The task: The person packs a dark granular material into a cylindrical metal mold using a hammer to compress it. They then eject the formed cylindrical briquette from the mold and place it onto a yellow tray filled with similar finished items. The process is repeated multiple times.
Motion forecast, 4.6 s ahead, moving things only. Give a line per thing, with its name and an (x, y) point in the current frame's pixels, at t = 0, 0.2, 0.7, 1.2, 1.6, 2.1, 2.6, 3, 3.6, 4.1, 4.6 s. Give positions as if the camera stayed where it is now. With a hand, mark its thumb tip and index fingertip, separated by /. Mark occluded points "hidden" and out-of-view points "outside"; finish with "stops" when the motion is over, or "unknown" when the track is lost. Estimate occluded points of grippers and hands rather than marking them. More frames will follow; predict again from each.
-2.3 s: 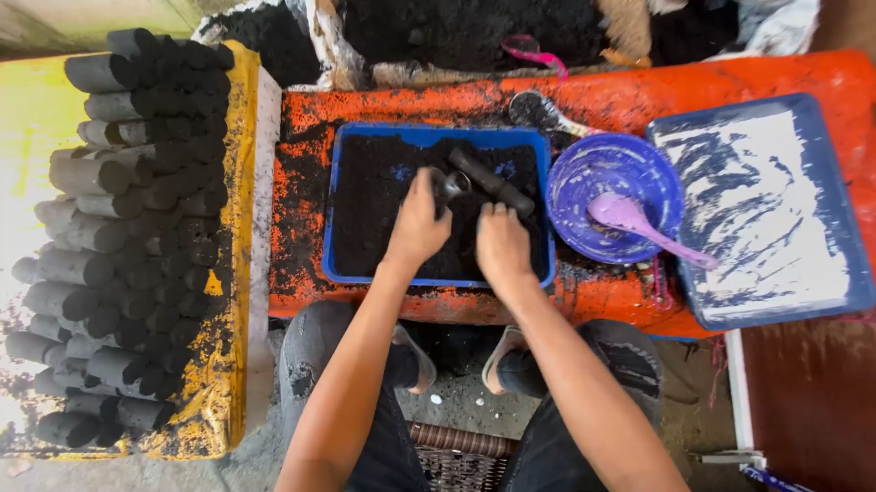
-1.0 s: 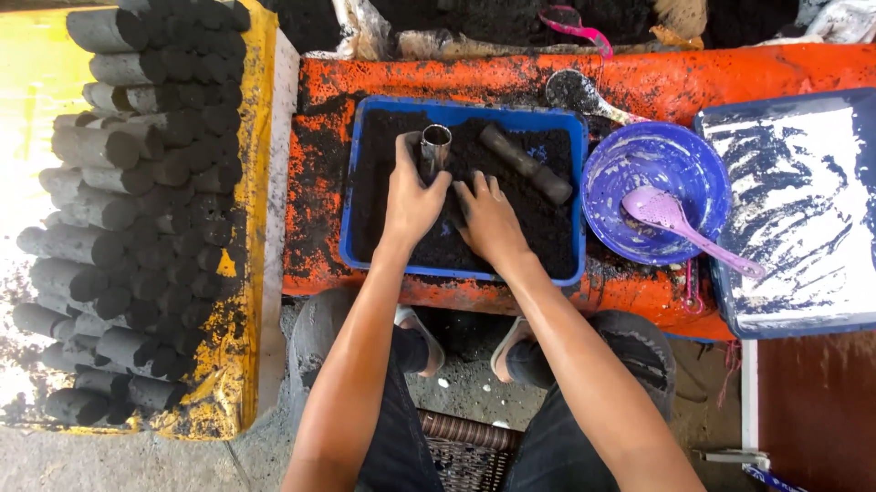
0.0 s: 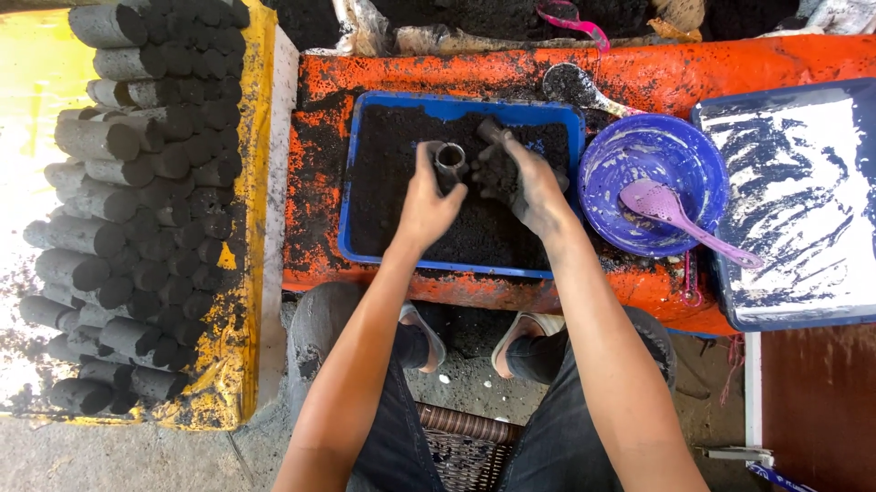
cylindrical metal mold: (449, 165) (460, 175) (475, 187) (461, 197) stops
left hand: (461, 190)/(450, 150) (472, 196)/(462, 160) (481, 206)/(477, 181) (480, 205)/(446, 174) (469, 219)/(442, 188) (472, 217)/(440, 187) (477, 216)/(450, 183) (467, 221)/(442, 188) (475, 225)/(441, 191) (472, 223)/(443, 188) (468, 222)/(441, 187)
right hand: (495, 131)/(492, 146) (501, 141)/(494, 146) (523, 115)/(499, 122) (456, 180)/(451, 166) (484, 266)/(493, 194) (501, 220)/(495, 191) (488, 144)/(488, 140) (496, 229)/(504, 200) (513, 235)/(508, 208) (505, 155)/(500, 155) (476, 234)/(493, 185)

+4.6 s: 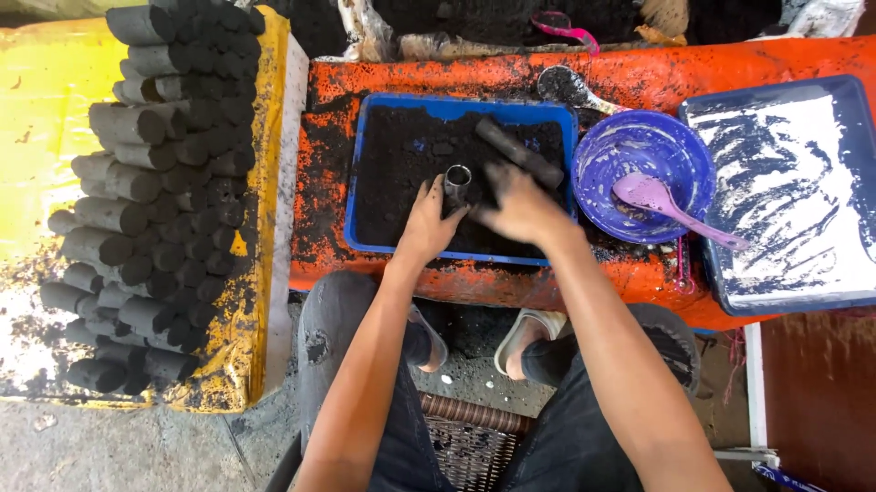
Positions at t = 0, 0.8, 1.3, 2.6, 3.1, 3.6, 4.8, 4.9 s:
right hand: (474, 217)/(490, 172) (481, 134)/(495, 132) (477, 204)/(492, 174) (471, 208)/(467, 192) (455, 198)/(453, 179) (462, 206)/(463, 187) (457, 213)/(465, 198) (456, 207)/(466, 195)

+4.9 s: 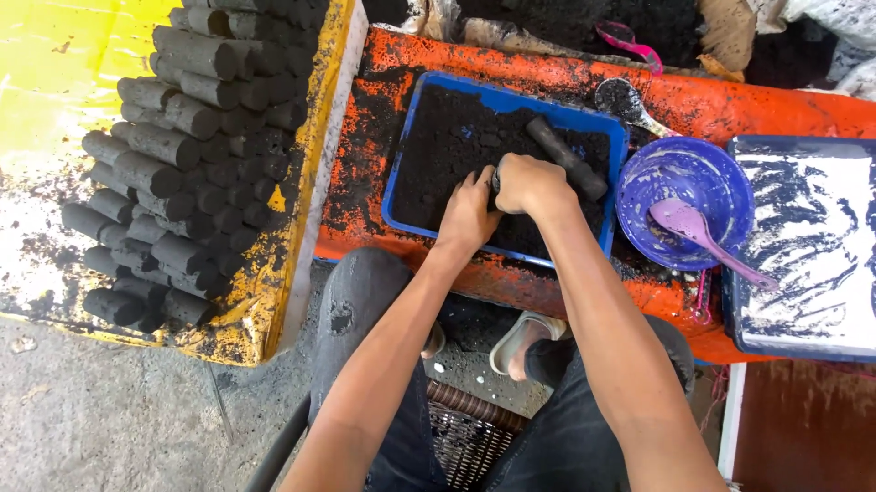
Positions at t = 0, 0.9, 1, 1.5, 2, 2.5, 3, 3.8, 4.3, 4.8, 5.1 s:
right hand: (505, 200)/(514, 189) (515, 198)/(527, 194) (526, 204)/(535, 198) (517, 209)/(514, 207) (512, 223)/(525, 194) (543, 207)/(545, 195) (542, 152)/(538, 135) (566, 225)/(568, 180) (556, 233)/(559, 210) (547, 156)/(542, 145) (552, 159)/(539, 150)

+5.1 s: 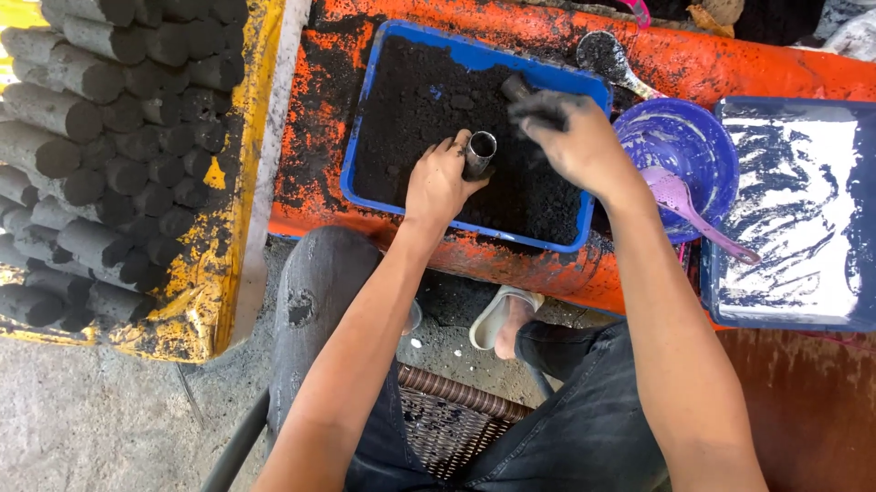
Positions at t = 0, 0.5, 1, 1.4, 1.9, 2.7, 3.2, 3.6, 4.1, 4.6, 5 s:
cylindrical metal mold: (480, 153) (478, 147) (485, 157) (478, 152) (475, 151) (482, 160) (483, 165) (478, 163) (493, 167) (483, 173) (479, 171)
dark tamping rod: (517, 92) (517, 92) (517, 92) (517, 92) (541, 105) (513, 131) (489, 139) (481, 138) (502, 150) (474, 168) (471, 162)
left hand: (486, 176)/(469, 147) (481, 180)/(463, 135) (477, 182)/(473, 141) (486, 176)/(467, 136) (483, 176)/(464, 134) (483, 179)/(474, 144) (483, 189)/(477, 146) (484, 182)/(472, 140) (488, 189)/(484, 145) (479, 194)/(479, 153) (476, 188)/(478, 148)
right hand: (526, 126)/(511, 115) (485, 189)/(485, 173) (495, 181)/(506, 177) (520, 143)/(519, 126) (553, 146)/(575, 111) (521, 140)/(552, 152) (522, 150)/(526, 142) (487, 139)/(523, 130) (506, 160)/(526, 149) (498, 162)/(498, 161) (500, 143)/(501, 146)

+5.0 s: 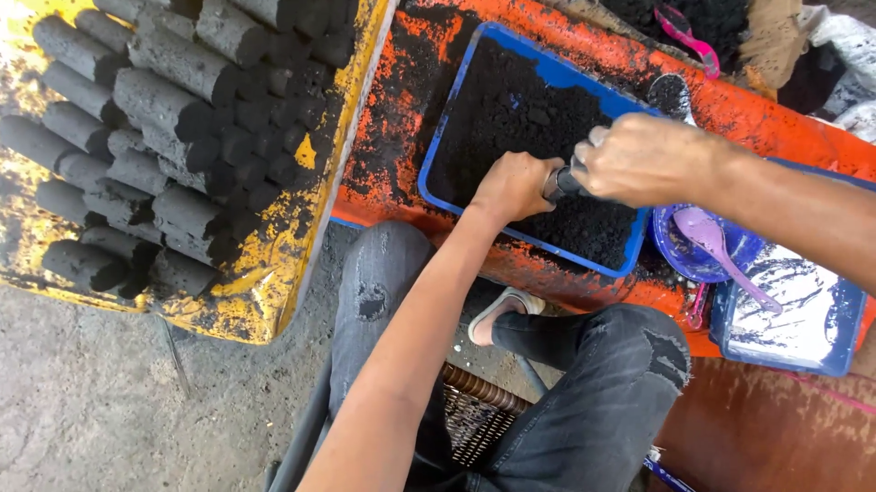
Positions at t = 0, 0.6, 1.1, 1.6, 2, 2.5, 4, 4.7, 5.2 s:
cylindrical metal mold: (556, 184) (545, 186) (604, 171) (593, 177) (610, 169) (619, 163) (581, 170) (592, 183) (611, 183)
dark tamping rod: (574, 180) (593, 201) (666, 260) (698, 262) (696, 255) (709, 254) (667, 256) (669, 252) (720, 260)
cylindrical charcoal briquette: hidden hidden hidden hidden hidden hidden (580, 122) (591, 123) (618, 115)
left hand: (550, 200)/(559, 162) (533, 199)/(558, 160) (604, 129)/(596, 114) (611, 127)/(604, 147) (610, 125)/(629, 145) (613, 133)/(639, 159) (607, 160)/(591, 168) (617, 172)/(602, 183) (631, 152)/(617, 162)
right hand: (614, 169)/(611, 171) (598, 177)/(621, 170) (601, 250)/(612, 249) (587, 258)/(609, 253) (585, 254)/(608, 249) (590, 254)/(605, 252) (574, 246)/(571, 257) (575, 230)/(573, 249) (600, 217)/(590, 223)

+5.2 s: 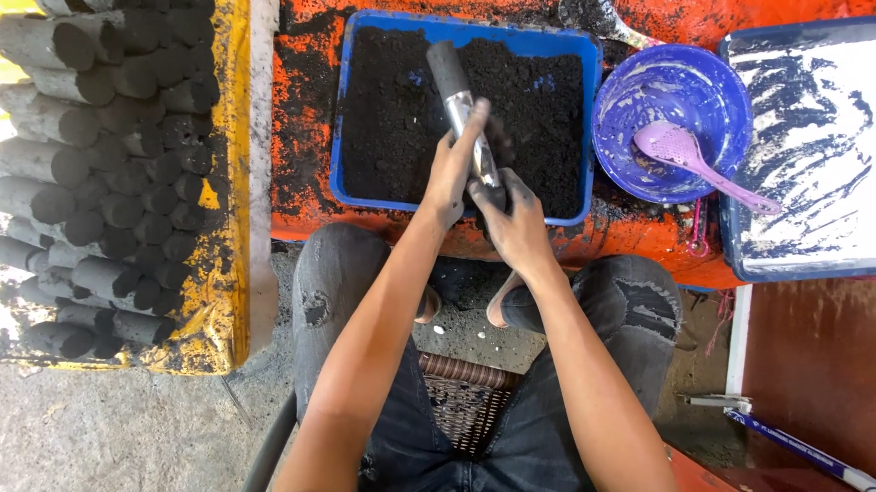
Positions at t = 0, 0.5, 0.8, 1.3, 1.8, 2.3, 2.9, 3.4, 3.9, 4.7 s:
cylindrical metal mold: (472, 139) (455, 166) (454, 169) (454, 170) (455, 171) (456, 172) (456, 171) (457, 171) (452, 174) (502, 99)
dark tamping rod: (494, 200) (487, 217) (487, 222) (487, 222) (487, 224) (488, 225) (487, 224) (487, 223) (485, 229) (527, 143)
cylindrical charcoal briquette: (446, 68) (422, 104) (421, 108) (422, 109) (423, 110) (425, 112) (424, 111) (424, 111) (413, 111) (430, 110)
left hand: (462, 103)/(485, 114) (394, 68)/(420, 59) (400, 67)/(424, 76) (405, 66)/(425, 79) (407, 68)/(426, 82) (409, 71)/(427, 80) (409, 69)/(426, 84) (409, 68)/(426, 86) (398, 64)/(416, 82) (403, 77)/(432, 88)
right hand: (467, 179)/(477, 186) (464, 207)/(466, 202) (464, 211)/(466, 204) (464, 214)/(466, 200) (465, 215)/(469, 208) (467, 214)/(471, 211) (467, 213)/(470, 201) (468, 214)/(468, 203) (469, 216)/(469, 208) (483, 143)/(489, 131)

